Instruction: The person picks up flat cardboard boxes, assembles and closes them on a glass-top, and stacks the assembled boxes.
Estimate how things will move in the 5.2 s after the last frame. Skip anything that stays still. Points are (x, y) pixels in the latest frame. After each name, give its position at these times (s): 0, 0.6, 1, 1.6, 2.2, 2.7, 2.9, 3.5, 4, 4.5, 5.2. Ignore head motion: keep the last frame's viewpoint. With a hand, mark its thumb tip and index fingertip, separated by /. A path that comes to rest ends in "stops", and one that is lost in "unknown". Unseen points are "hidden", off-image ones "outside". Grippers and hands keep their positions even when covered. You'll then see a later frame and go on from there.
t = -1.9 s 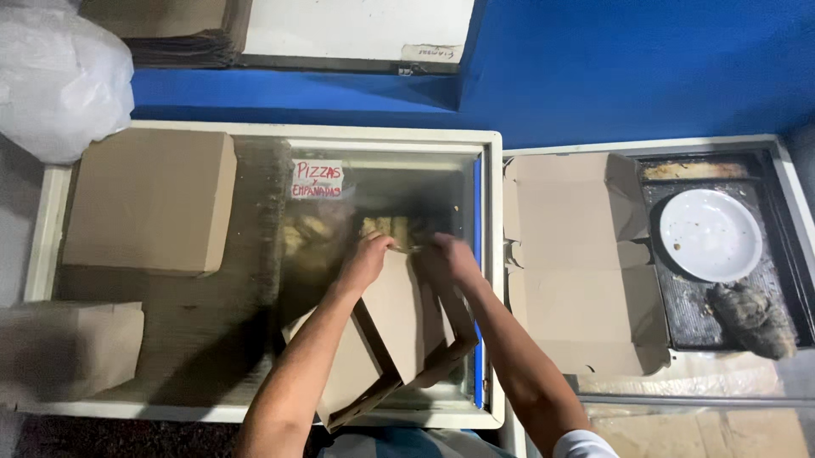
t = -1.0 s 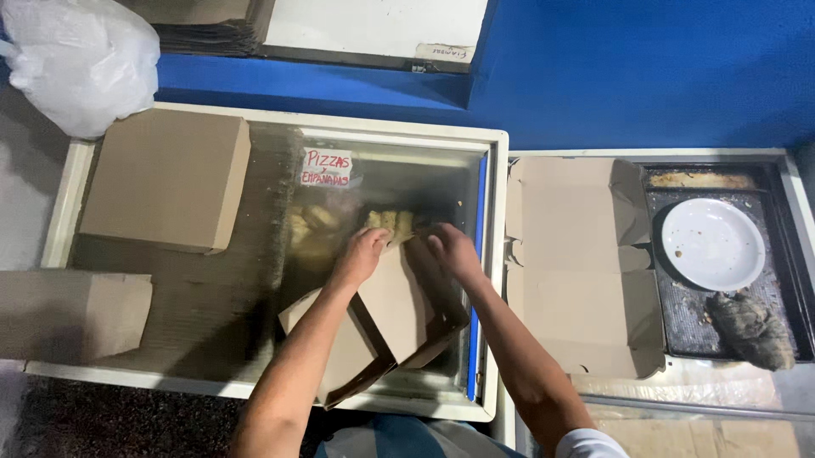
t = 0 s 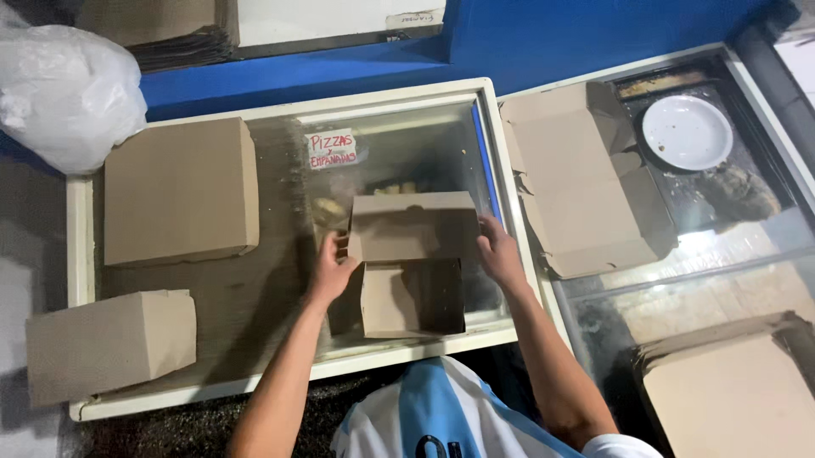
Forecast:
small brown cardboard box: (411, 261) (424, 300) (420, 300) (419, 300) (420, 306) (294, 322) (265, 320) (257, 314) (255, 310) (236, 310) (236, 310)
left hand: (354, 259)/(339, 235) (353, 319)/(365, 286) (360, 310)/(358, 308) (382, 325)/(365, 322) (376, 338)/(368, 338) (221, 394)/(211, 389) (123, 426)/(112, 430) (47, 392)/(75, 380) (40, 398)/(71, 390) (192, 387)/(199, 387) (531, 293)/(541, 279)
right hand: (480, 234)/(477, 215) (480, 319)/(475, 296) (493, 319)/(489, 307) (464, 316)/(470, 311) (469, 325)/(465, 325) (340, 342)/(342, 329) (309, 337)/(319, 333) (298, 331)/(297, 332) (293, 331)/(296, 321) (368, 363)/(367, 383) (556, 359)/(558, 379)

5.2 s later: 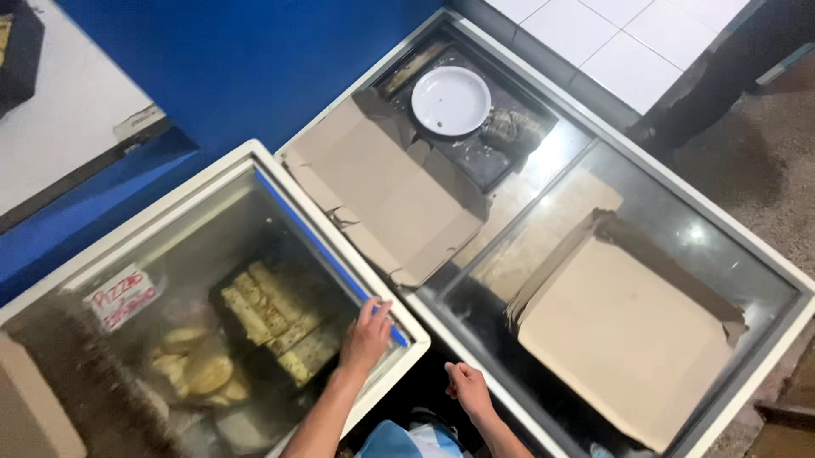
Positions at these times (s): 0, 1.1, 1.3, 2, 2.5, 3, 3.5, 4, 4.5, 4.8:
small brown cardboard box: (382, 188) (408, 217) (423, 232) (408, 255) (289, 335) (278, 337) (277, 337) (272, 323) (266, 326) (261, 339)
left hand: (389, 324)/(391, 305) (454, 307)/(452, 298) (381, 295)/(394, 297) (331, 315)/(321, 304) (245, 437)/(219, 437) (249, 450)/outside outside (251, 439)/(250, 427) (257, 410)/(260, 403) (248, 421)/(250, 405)
right hand: (446, 364)/(454, 383) (470, 258)/(465, 263) (493, 273)/(492, 272) (510, 299)/(504, 289) (385, 304)/(387, 291) (392, 349)/(376, 320) (325, 398)/(306, 387) (289, 400)/(285, 393) (264, 407)/(273, 405) (254, 416)/(262, 414)

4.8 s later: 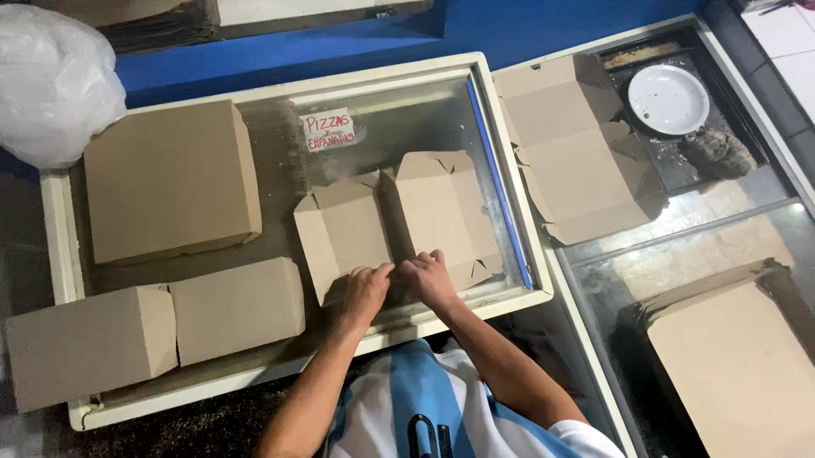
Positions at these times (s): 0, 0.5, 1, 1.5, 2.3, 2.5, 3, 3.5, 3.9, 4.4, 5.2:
left hand: (386, 278)/(392, 267) (349, 302)/(352, 280) (336, 315)/(338, 301) (325, 312)/(332, 294) (342, 297)/(336, 298) (355, 293)/(349, 295) (360, 296)/(357, 293) (369, 300)/(363, 290) (461, 296)/(458, 284) (474, 260)/(463, 268) (484, 257)/(469, 260)
right hand: (400, 274)/(407, 276) (411, 274)/(415, 272) (398, 280)/(398, 276) (406, 272)/(408, 272) (402, 273)/(404, 274) (400, 275)/(402, 275) (403, 277)/(403, 280) (409, 278)/(405, 266) (500, 267)/(491, 253) (502, 260)/(496, 255) (494, 252)/(499, 255)

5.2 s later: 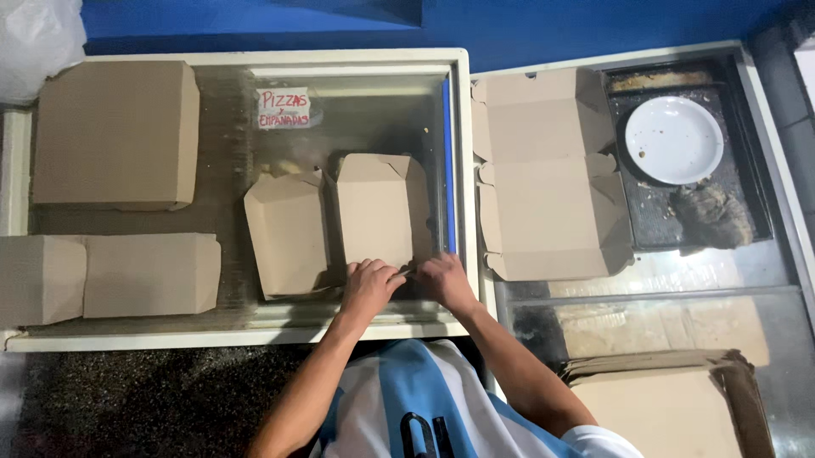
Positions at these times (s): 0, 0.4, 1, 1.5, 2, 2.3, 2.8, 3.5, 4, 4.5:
small brown cardboard box: (336, 229) (334, 225) (352, 212) (337, 236) (332, 254) (332, 262) (332, 265) stops
left hand: (406, 276)/(395, 275) (299, 286)/(284, 277) (376, 303)/(375, 292) (334, 303)/(333, 299) (359, 287)/(350, 290) (387, 289)/(378, 295) (387, 283)/(379, 293) (392, 283)/(387, 287) (349, 330)/(352, 322) (358, 311)/(352, 311)
right hand: (417, 274)/(423, 278) (427, 286)/(431, 285) (411, 273)/(415, 246) (419, 218)/(420, 209) (409, 323)/(408, 309) (417, 297)/(417, 297) (426, 288)/(429, 288) (417, 287)/(418, 284) (389, 299)/(394, 294) (385, 295)/(388, 290)

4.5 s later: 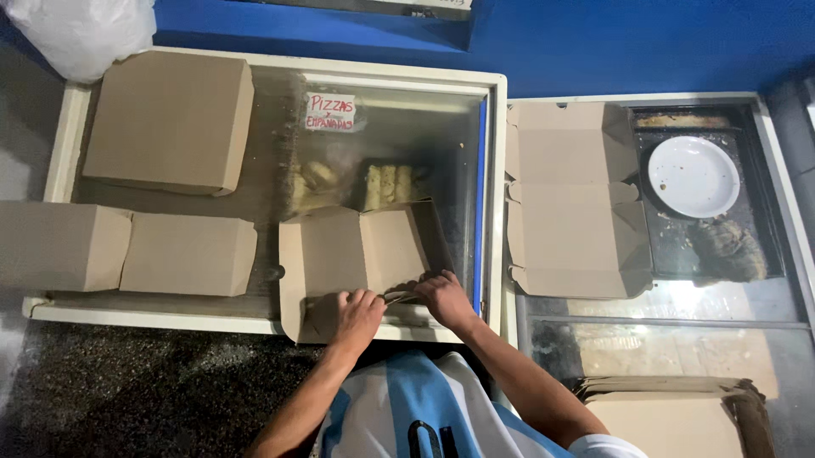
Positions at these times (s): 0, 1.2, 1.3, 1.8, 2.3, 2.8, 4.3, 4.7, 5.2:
small brown cardboard box: (364, 267) (372, 261) (374, 260) (375, 257) (389, 238) (401, 242) (415, 292) (414, 294) (421, 278)
left hand: (384, 310)/(378, 309) (392, 234)/(392, 217) (384, 224)/(383, 206) (310, 279)/(283, 281) (324, 241)/(310, 245) (348, 215)/(342, 204) (330, 303)/(331, 292) (345, 332)/(341, 311) (363, 317)/(355, 284)
right hand: (413, 297)/(415, 293) (440, 220)/(433, 205) (438, 215)/(433, 191) (458, 224)/(463, 200) (455, 286)/(466, 282) (456, 205)/(465, 197) (488, 300)/(486, 288) (457, 309)/(467, 295) (475, 281)/(478, 278)

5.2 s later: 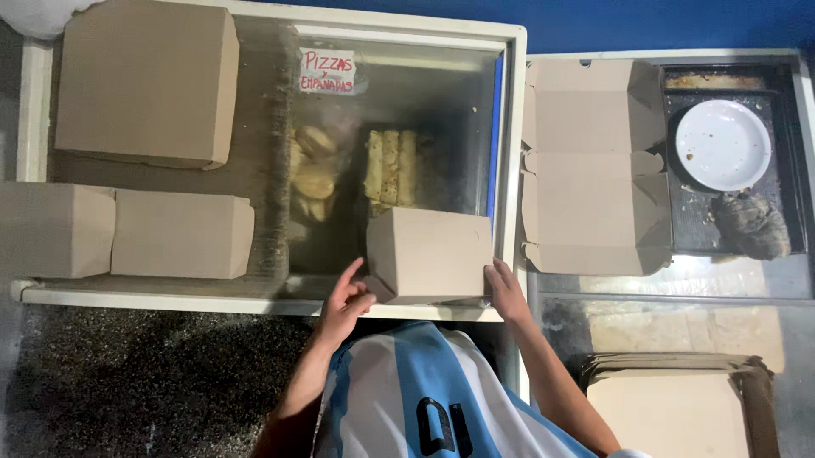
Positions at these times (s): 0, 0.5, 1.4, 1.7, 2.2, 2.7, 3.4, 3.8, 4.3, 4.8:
small brown cardboard box: (430, 257) (436, 238) (475, 239) (483, 233) (486, 278) (479, 273) (427, 288) (398, 302) (397, 291) (404, 283)
left hand: (372, 300)/(362, 265) (435, 286)/(442, 274) (485, 224)/(472, 220) (494, 229)/(486, 227) (507, 260)/(499, 262) (494, 248)/(492, 252) (397, 283)/(392, 278) (356, 366)/(337, 284) (347, 337)/(324, 290) (365, 311)/(355, 293)
right hand: (488, 262)/(489, 257) (489, 261)/(479, 270) (543, 275)/(540, 246) (532, 258)/(533, 235) (514, 259)/(517, 243) (517, 262)/(515, 254) (472, 286)/(484, 243) (462, 315)/(462, 268) (449, 305)/(456, 261) (456, 300)/(465, 259)

